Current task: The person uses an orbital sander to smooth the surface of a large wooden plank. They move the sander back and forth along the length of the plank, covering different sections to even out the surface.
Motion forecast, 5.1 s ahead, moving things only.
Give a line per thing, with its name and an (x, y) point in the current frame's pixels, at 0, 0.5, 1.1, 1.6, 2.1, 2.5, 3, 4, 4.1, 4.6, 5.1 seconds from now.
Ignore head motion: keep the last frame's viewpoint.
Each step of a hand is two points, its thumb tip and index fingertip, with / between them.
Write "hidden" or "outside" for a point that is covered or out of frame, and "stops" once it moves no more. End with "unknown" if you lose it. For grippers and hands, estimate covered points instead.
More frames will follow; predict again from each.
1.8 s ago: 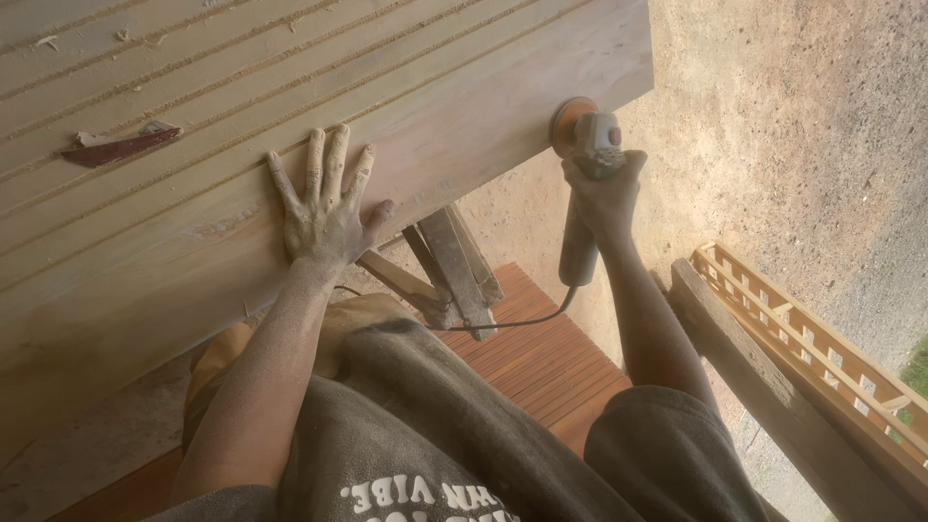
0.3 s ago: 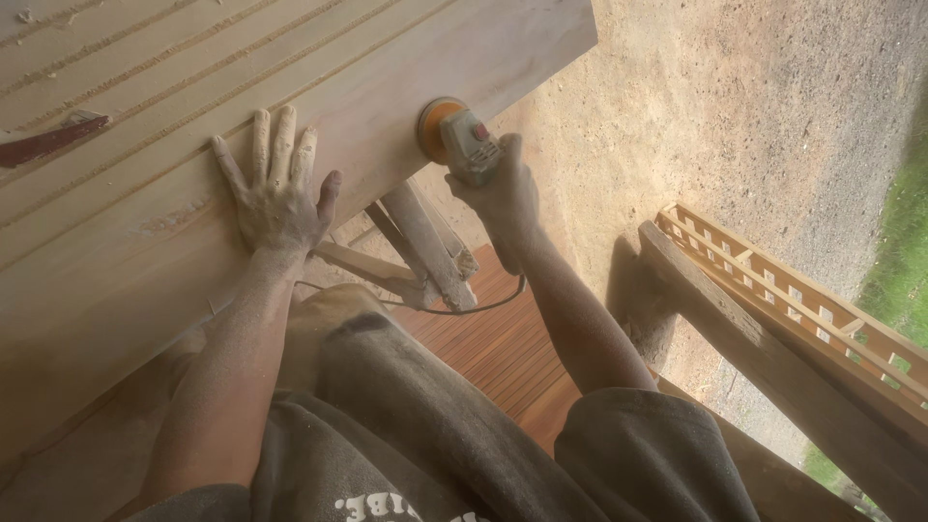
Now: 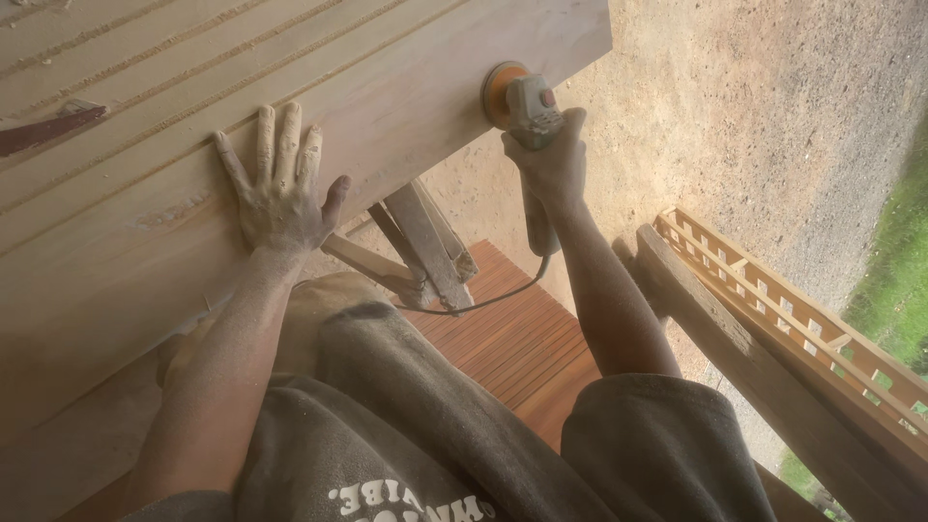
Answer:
corded power sander with orange disc: (535, 130) (586, 82) (571, 79) (577, 113) (449, 197) (331, 256) (119, 376) (422, 242) (422, 235) (373, 229) (135, 406)
left hand: (350, 178)/(313, 137) (356, 178)/(320, 133) (354, 201)/(320, 157) (340, 201)/(314, 160) (449, 240)/(448, 225) (351, 278)/(361, 265) (154, 385)/(195, 327) (447, 276)/(448, 250) (452, 267)/(454, 241) (395, 259)/(400, 239) (189, 418)/(199, 364)
right hand: (506, 142)/(554, 123) (553, 89)/(601, 84) (542, 85)/(590, 67) (549, 112)/(606, 100) (424, 226)/(473, 192) (318, 305)/(365, 239) (143, 426)/(137, 335) (398, 286)/(443, 233) (402, 275)/(449, 224) (355, 274)/(400, 222) (161, 445)/(136, 371)

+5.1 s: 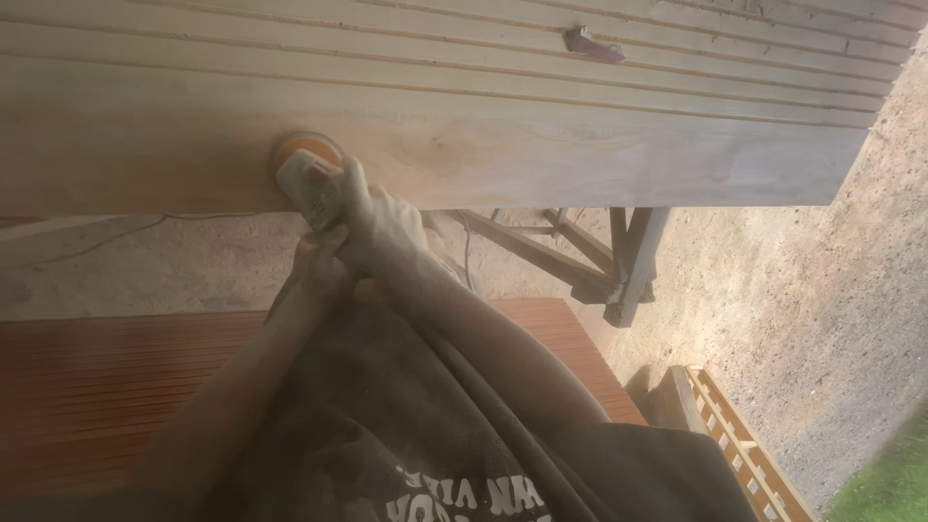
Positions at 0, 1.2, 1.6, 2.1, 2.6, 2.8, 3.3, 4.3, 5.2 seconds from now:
corded power sander with orange disc: (318, 190) (561, 175) (625, 157) (473, 164) (331, 206) (405, 202) (509, 202) (258, 174) (408, 225)
left hand: (343, 225)/(360, 196) (573, 215)/(573, 203) (635, 195)/(629, 185) (483, 202)/(491, 195) (364, 243)/(385, 219) (429, 241)/(445, 228) (521, 230)/(517, 232) (288, 216)/(325, 210) (422, 267)/(437, 261)
right hand: (322, 229)/(347, 158) (537, 201)/(595, 169) (596, 173)/(648, 162) (445, 198)/(501, 164) (346, 239)/(367, 186) (398, 233)/(436, 189) (479, 211)/(526, 204) (231, 212)/(296, 160) (367, 245)/(443, 217)

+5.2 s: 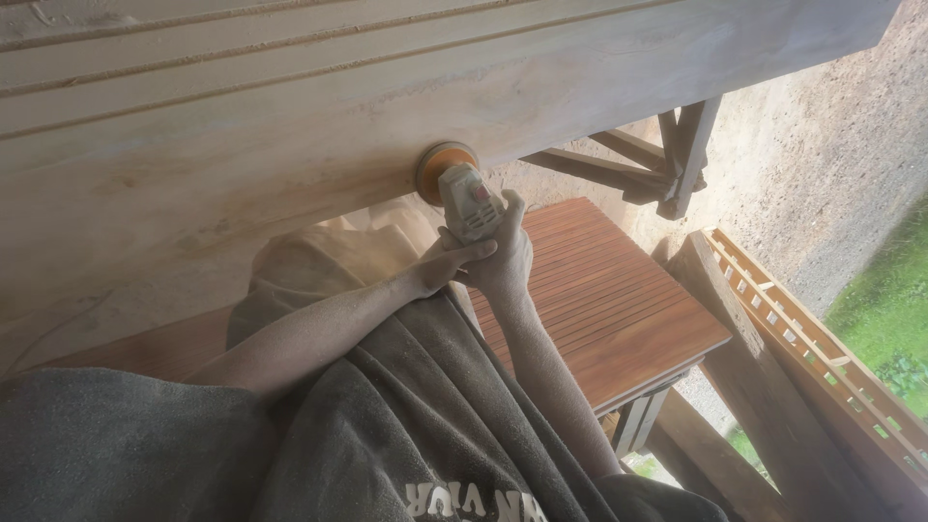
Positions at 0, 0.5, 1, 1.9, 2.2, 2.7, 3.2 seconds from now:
corded power sander with orange disc: (470, 207) (500, 173) (260, 195) (354, 139) (412, 151) (493, 127) (591, 93)
left hand: (492, 245)/(494, 236) (519, 207)/(514, 202) (289, 224)/(325, 197) (386, 177)/(409, 168) (441, 190)/(451, 175) (525, 170)/(526, 159) (611, 132)/(608, 137)
right hand: (440, 235)/(505, 194) (468, 195)/(520, 174) (243, 231)/(291, 158) (360, 184)/(393, 104) (409, 205)/(457, 122) (496, 161)/(543, 109) (570, 120)/(629, 89)

